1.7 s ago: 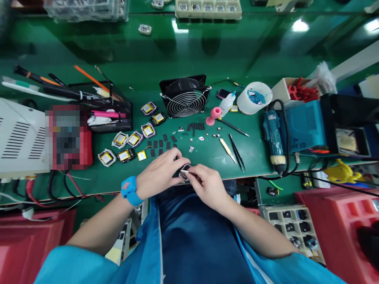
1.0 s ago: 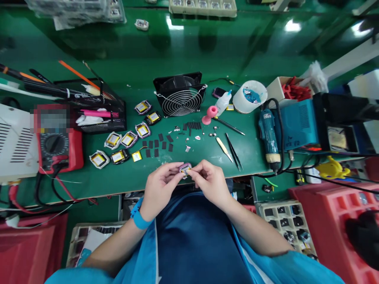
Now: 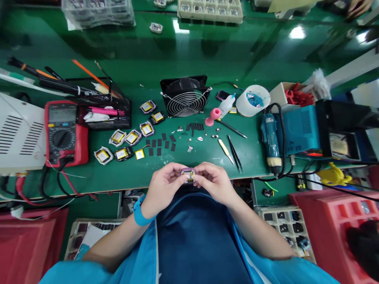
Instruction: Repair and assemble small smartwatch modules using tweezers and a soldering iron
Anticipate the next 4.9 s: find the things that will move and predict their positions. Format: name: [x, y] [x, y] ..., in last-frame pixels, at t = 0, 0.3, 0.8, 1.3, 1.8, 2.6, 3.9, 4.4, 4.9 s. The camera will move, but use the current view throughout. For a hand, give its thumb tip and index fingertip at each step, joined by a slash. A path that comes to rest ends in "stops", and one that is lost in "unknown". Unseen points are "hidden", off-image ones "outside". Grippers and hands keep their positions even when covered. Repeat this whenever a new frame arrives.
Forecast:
purple smartwatch module: [188, 175] [187, 172] [183, 169] [180, 170] [188, 177] [196, 188] [192, 180] [189, 184] [188, 188]
left hand: [191, 175]/[189, 171] [188, 173]/[190, 170] [181, 179]/[188, 170] [182, 176]/[190, 169] [191, 182]/[190, 167] [207, 199]/[204, 178] [195, 184]/[191, 182] [192, 185]/[187, 184] unknown
right hand: [191, 177]/[191, 176] [190, 175]/[189, 174] [190, 179]/[184, 171] [189, 177]/[184, 169] [196, 176]/[194, 165] [209, 186]/[209, 185] [198, 185]/[203, 188] [196, 191]/[195, 186] [192, 205]/[190, 191]

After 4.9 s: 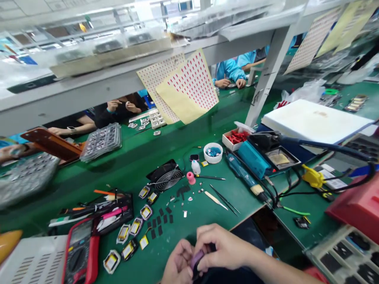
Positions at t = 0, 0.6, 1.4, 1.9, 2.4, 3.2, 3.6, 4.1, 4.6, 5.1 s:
purple smartwatch module: [197, 263] [201, 250] [130, 174] [145, 156] [154, 145] stops
black smartwatch module: [130, 249] [130, 249] [130, 249] [130, 249] [130, 249] [130, 249] [131, 255] [129, 252] [200, 249] [200, 240]
right hand: [195, 282]/[195, 265] [199, 246]/[204, 247] [200, 229]/[200, 230] [200, 225]/[202, 230] [202, 225]/[202, 231] [214, 204]/[220, 205] [212, 229]/[216, 233] [210, 226]/[215, 232] [198, 261]/[190, 236] [204, 250]/[202, 238]

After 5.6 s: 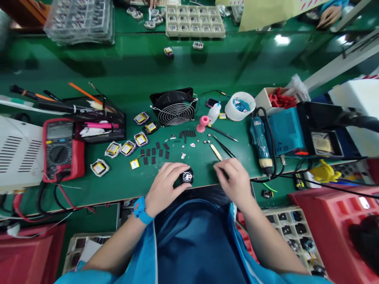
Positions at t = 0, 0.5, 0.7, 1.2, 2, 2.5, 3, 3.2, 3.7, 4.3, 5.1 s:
black smartwatch module: [187, 176] [187, 176] [188, 176] [190, 176] [191, 176] [191, 176] [192, 176] stops
black tweezers: [224, 147] [226, 142] [233, 157] [221, 188] [221, 190] [220, 201] [218, 194] [217, 189] [218, 185] [221, 186] [225, 168]
left hand: [191, 182]/[191, 169] [188, 182]/[186, 180] [193, 183]/[190, 174] [187, 185]/[191, 185] [187, 183]/[189, 187] [187, 184]/[190, 187] [188, 184]/[191, 187] [188, 182]/[191, 185] stops
right hand: [216, 167]/[212, 169] [230, 147]/[231, 151] [218, 162]/[218, 159] [202, 186]/[199, 186] [202, 188]/[198, 188] [202, 193]/[194, 193] [202, 192]/[197, 190] [203, 187]/[198, 186] [204, 183]/[198, 182] [205, 184]/[199, 184] [211, 166]/[205, 165]

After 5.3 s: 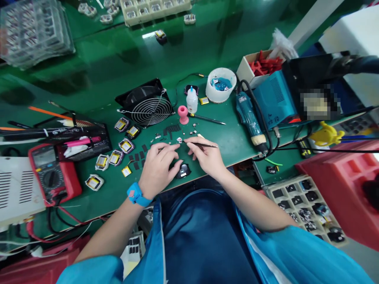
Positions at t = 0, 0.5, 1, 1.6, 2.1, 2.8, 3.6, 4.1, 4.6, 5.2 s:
black smartwatch module: [183, 170] [182, 171] [170, 170] [178, 176] [176, 176] [176, 176] [181, 177] [181, 176] stops
black tweezers: [201, 144] [221, 122] [213, 133] [220, 135] [220, 135] [220, 135] [220, 135] [216, 133] stops
left hand: [179, 160]/[178, 161] [188, 172]/[185, 167] [169, 171]/[169, 166] [180, 181]/[180, 172] [178, 180]/[179, 169] [178, 180]/[179, 168] [178, 181]/[182, 177] [179, 182]/[183, 175] [178, 181]/[177, 184] [178, 180]/[171, 186]
right hand: [188, 143]/[183, 144] [212, 129]/[212, 139] [213, 133]/[221, 135] [181, 179]/[183, 178] [178, 180]/[180, 177] [181, 183]/[177, 180] [185, 196]/[184, 187] [207, 145]/[211, 148] [210, 138]/[215, 138] [214, 141]/[215, 136]

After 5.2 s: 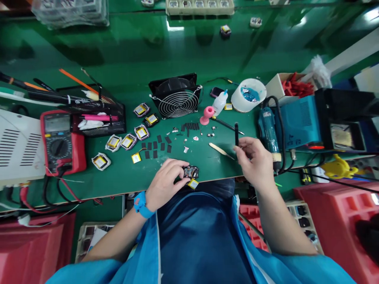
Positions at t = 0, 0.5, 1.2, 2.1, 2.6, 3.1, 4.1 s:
black smartwatch module: [191, 172] [191, 172] [196, 176] [198, 171] [199, 170] [199, 173] [200, 174]
black tweezers: [237, 137] [244, 165] [225, 178] [219, 179] [223, 176] [227, 186] [228, 186]
left hand: [188, 177]/[181, 181] [189, 177]/[186, 178] [196, 181]/[200, 165] [196, 179]/[199, 175] [197, 179]/[200, 174] [204, 182]/[198, 170] [197, 181]/[201, 177]
right hand: [235, 147]/[235, 143] [223, 165]/[221, 164] [206, 177]/[202, 178] [207, 177]/[202, 178] [208, 174]/[203, 175] [210, 180]/[204, 179] [210, 180]/[202, 179]

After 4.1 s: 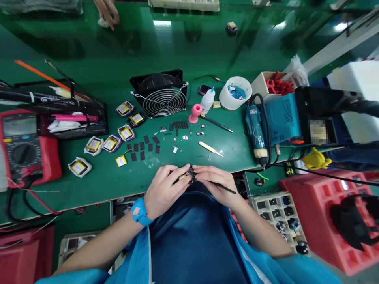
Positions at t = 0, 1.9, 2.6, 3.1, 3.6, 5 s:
black tweezers: [218, 185] hidden [210, 150] [148, 167] [153, 176] [164, 182]
dark blue soldering iron: [366, 107] [264, 129] [235, 140] [239, 161] [244, 173] [245, 127]
right hand: [200, 181]/[192, 180] [246, 125]/[244, 115] [217, 155]/[218, 161] [252, 178]/[246, 157] [237, 180]/[238, 173] [238, 133]/[236, 121]

